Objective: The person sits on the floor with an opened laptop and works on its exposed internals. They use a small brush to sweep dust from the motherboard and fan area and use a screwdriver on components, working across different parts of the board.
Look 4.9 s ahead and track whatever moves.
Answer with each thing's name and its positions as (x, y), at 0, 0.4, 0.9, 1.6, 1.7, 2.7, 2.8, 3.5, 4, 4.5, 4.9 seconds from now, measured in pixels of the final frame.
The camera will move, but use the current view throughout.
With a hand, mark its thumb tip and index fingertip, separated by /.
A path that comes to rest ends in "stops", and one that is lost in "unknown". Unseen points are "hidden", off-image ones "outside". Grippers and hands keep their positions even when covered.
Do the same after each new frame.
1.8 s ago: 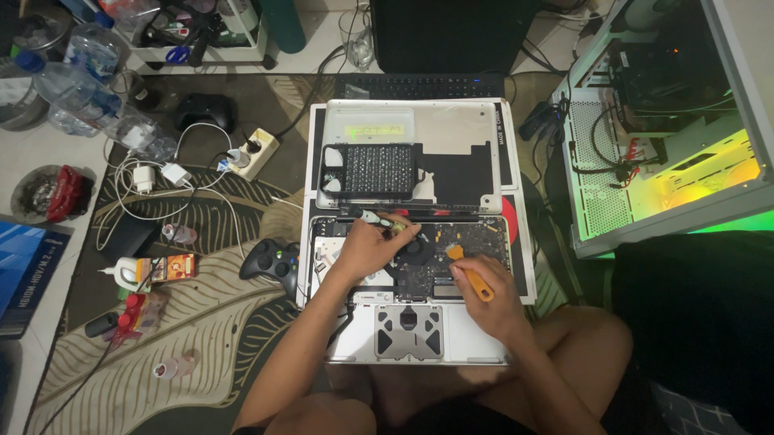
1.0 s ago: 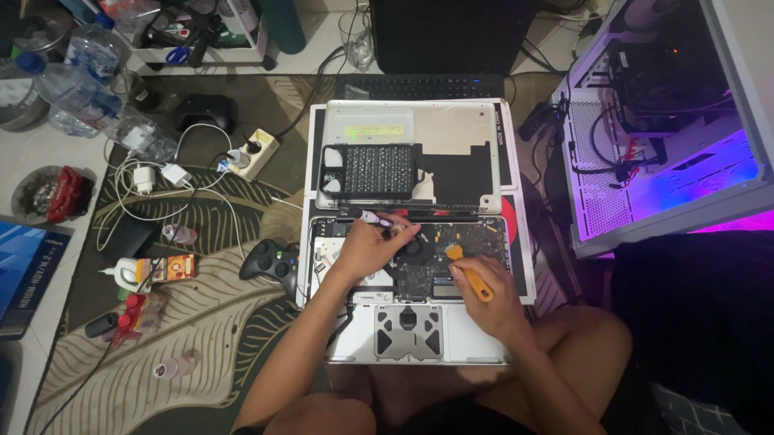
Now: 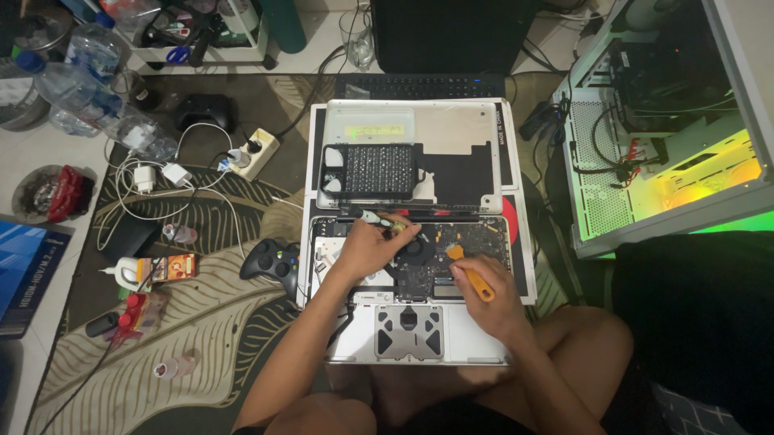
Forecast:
small orange brush: (472, 274) (480, 269) (479, 272) (477, 273) (472, 265) (455, 268) (456, 281) (447, 275) (435, 281) stops
left hand: (413, 233)/(410, 238) (413, 234)/(409, 236) (414, 231)/(410, 232) (412, 233)/(397, 248) (408, 237)/(401, 246) (414, 236)/(410, 235) (413, 235)/(411, 235) (409, 239)/(405, 244) (415, 236)/(410, 236) stops
right hand: (454, 270)/(451, 267) (460, 269)/(458, 264) (463, 268)/(463, 278) (462, 267)/(461, 286) (455, 265)/(453, 275) (442, 270)/(442, 286) (437, 282)/(448, 305) (429, 275)/(433, 290) (419, 287)/(418, 281) (417, 291)/(411, 285) (417, 285)/(413, 280)

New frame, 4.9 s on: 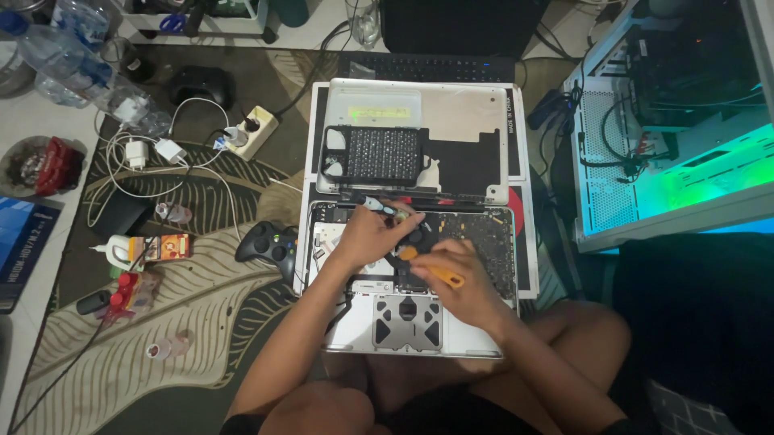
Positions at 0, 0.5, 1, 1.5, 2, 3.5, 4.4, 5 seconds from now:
small orange brush: (434, 268) (445, 262) (469, 249) (475, 237) (481, 240) (504, 252) (518, 241) (525, 234)
right hand: (418, 273)/(413, 267) (428, 262)/(427, 266) (455, 245)/(454, 261) (463, 233)/(457, 236) (470, 232)/(465, 249) (492, 239)/(487, 267) (502, 224)/(488, 232) (515, 225)/(502, 231)

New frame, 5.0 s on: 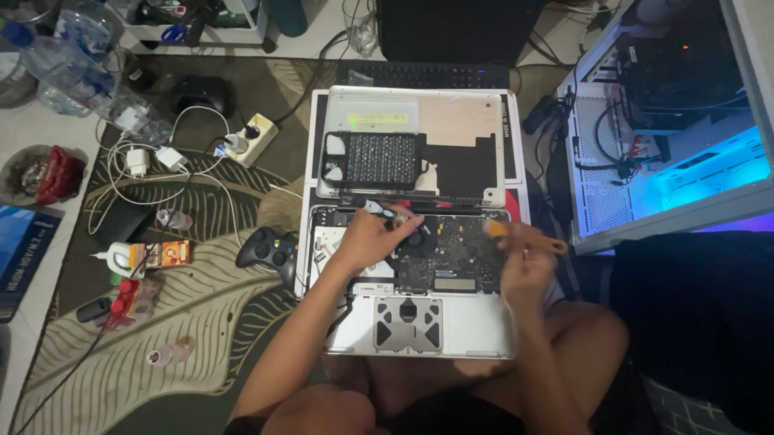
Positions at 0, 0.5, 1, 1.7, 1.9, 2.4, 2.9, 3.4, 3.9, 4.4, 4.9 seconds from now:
small orange brush: (526, 237) (525, 245) (553, 258) (547, 283) (568, 280) (545, 244) (502, 237) (537, 228) (506, 226) (495, 231) (495, 232)
right hand: (517, 228)/(503, 234) (509, 243)/(499, 262) (540, 257)/(527, 277) (527, 280)/(518, 290) (559, 278)/(553, 280) (535, 236)/(522, 264) (490, 233)/(484, 238) (524, 222)/(516, 230) (493, 217)/(483, 234) (478, 225)/(473, 221) (478, 226)/(474, 223)

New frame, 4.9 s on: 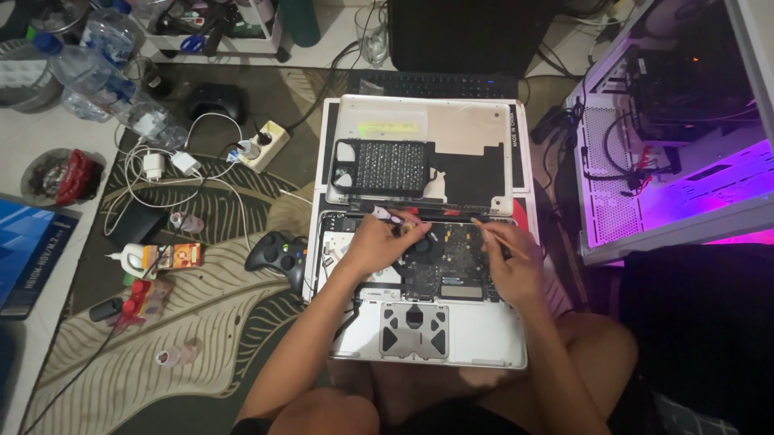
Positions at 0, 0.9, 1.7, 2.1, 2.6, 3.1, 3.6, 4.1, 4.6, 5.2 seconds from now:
small orange brush: (501, 239) (496, 248) (498, 249) (497, 247) (495, 250) (492, 257) (490, 258) (487, 260) (483, 260) (490, 269)
left hand: (425, 232)/(419, 233) (423, 230)/(421, 233) (426, 232)/(421, 233) (424, 228)/(420, 229) (423, 233)/(421, 236) (424, 242)/(422, 245) (426, 245)/(422, 249) (421, 250)/(420, 254) (422, 247)/(418, 250) (429, 239)/(425, 246)
right hand: (484, 233)/(479, 230) (481, 237)/(480, 233) (482, 239)/(479, 236) (484, 237)/(481, 236) (484, 238)/(482, 237) (478, 245)/(479, 242) (476, 248)/(479, 246) (474, 250)/(478, 247) (472, 249)/(475, 246) (475, 257)/(480, 253)

